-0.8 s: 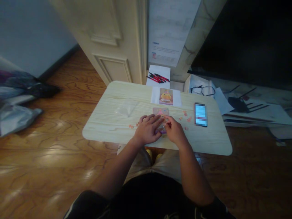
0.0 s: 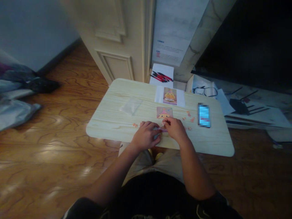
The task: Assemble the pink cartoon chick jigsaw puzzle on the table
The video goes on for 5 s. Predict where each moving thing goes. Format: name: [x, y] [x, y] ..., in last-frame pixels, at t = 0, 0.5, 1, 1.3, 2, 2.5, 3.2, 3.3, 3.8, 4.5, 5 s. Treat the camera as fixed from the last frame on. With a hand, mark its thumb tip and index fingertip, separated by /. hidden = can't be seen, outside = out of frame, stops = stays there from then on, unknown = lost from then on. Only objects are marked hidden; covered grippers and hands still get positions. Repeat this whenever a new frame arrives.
small orange puzzle piece: [164, 123] [164, 123] [164, 123] [171, 122] hidden hidden hidden hidden hidden hidden hidden
small orange puzzle piece: hidden hidden hidden hidden hidden hidden hidden hidden [173, 125] [165, 118] [166, 117]
left hand: [160, 137]/[164, 132] [160, 136]/[164, 132] [160, 136]/[164, 132] [159, 136]/[162, 132] [158, 130]/[159, 126] [148, 132]/[147, 118] [135, 125]/[134, 124] [137, 124]/[136, 124] [165, 136]/[168, 132] [163, 130]/[164, 126] [163, 130]/[165, 122]
right hand: [166, 123]/[162, 122] [166, 123]/[164, 124] [165, 123]/[165, 125] [173, 122]/[172, 122] [170, 130]/[168, 127] [161, 131]/[160, 125] [145, 130]/[144, 129] [147, 130]/[146, 126] [175, 129]/[172, 127] [167, 119]/[164, 119] [169, 118]/[167, 117]

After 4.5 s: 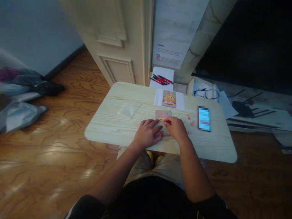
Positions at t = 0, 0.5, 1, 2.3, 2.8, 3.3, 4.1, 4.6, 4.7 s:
small pink-orange puzzle piece: hidden hidden hidden [193, 132] [176, 123] [174, 126] [167, 128] [168, 126] [165, 125]
left hand: [162, 134]/[163, 129] [162, 134]/[164, 126] [162, 134]/[164, 125] [176, 135]/[177, 123] [160, 134]/[162, 132] [159, 134]/[161, 131] [161, 136]/[161, 132] [160, 133]/[158, 127] [157, 130]/[156, 124]
right hand: [166, 123]/[163, 122] [168, 121]/[166, 120] [168, 122]/[168, 122] [194, 132]/[193, 128] [177, 123]/[175, 122] [176, 126]/[175, 124] [169, 129]/[166, 127] [170, 127]/[168, 125] [166, 126]/[166, 125]

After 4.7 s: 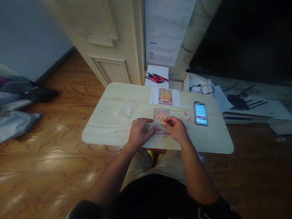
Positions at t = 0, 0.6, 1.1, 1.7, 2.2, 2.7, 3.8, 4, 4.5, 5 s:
small pink-orange puzzle piece: [162, 122] [160, 120] [168, 122] [166, 124] hidden hidden hidden hidden hidden hidden
left hand: [154, 128]/[153, 122] [150, 132]/[155, 126] [152, 134]/[156, 125] [149, 134]/[155, 125] [148, 133]/[153, 129] [151, 127]/[151, 124] [149, 127]/[150, 126] [152, 131]/[153, 129] [152, 127]/[150, 126] [150, 126]/[151, 125]
right hand: [164, 123]/[163, 122] [163, 121]/[161, 121] [170, 123]/[169, 122] [168, 127]/[166, 125] [159, 132]/[158, 128] stops

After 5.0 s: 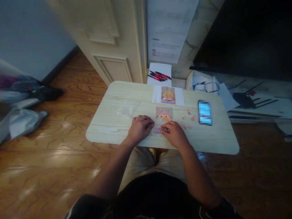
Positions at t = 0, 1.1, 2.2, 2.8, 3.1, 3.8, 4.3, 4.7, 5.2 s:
pink puzzle edge strip: [158, 131] [158, 131] [158, 131] [168, 132] [170, 131] [170, 128] [169, 128] [167, 128] [164, 128]
left hand: [153, 125]/[154, 124] [154, 124]/[153, 124] [152, 122]/[153, 119] [160, 142]/[165, 137] [163, 140]/[165, 134] [163, 139]/[166, 130] [162, 139]/[166, 129] [162, 140]/[165, 134] [162, 140]/[165, 134]
right hand: [162, 131]/[161, 128] [162, 131]/[161, 128] [163, 129]/[161, 128] [173, 131]/[172, 129] [173, 129]/[171, 129] [173, 127]/[169, 123] [176, 127]/[172, 123] [165, 114]/[162, 112] [161, 115]/[157, 108]

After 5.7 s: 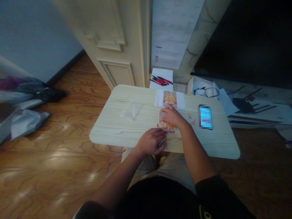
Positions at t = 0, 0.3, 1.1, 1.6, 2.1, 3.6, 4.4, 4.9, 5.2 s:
left hand: [164, 144]/[167, 139] [164, 144]/[167, 139] [164, 143]/[167, 140] [164, 143]/[167, 139] [164, 144]/[166, 140] [158, 131]/[159, 127] [159, 130]/[163, 123] [162, 132]/[163, 123] [162, 132]/[162, 123]
right hand: [164, 118]/[161, 111] [165, 116]/[162, 109] [163, 113]/[160, 111] [162, 121]/[159, 122] [162, 118]/[159, 119] [174, 135]/[173, 133] stops

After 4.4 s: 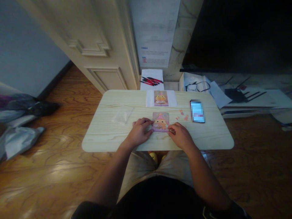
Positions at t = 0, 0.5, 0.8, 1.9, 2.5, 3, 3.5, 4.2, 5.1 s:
left hand: [152, 130]/[155, 123] [155, 132]/[155, 123] [155, 132]/[154, 123] [153, 132]/[153, 124] [155, 133]/[156, 124] [156, 138]/[160, 131] [152, 132]/[151, 122] stops

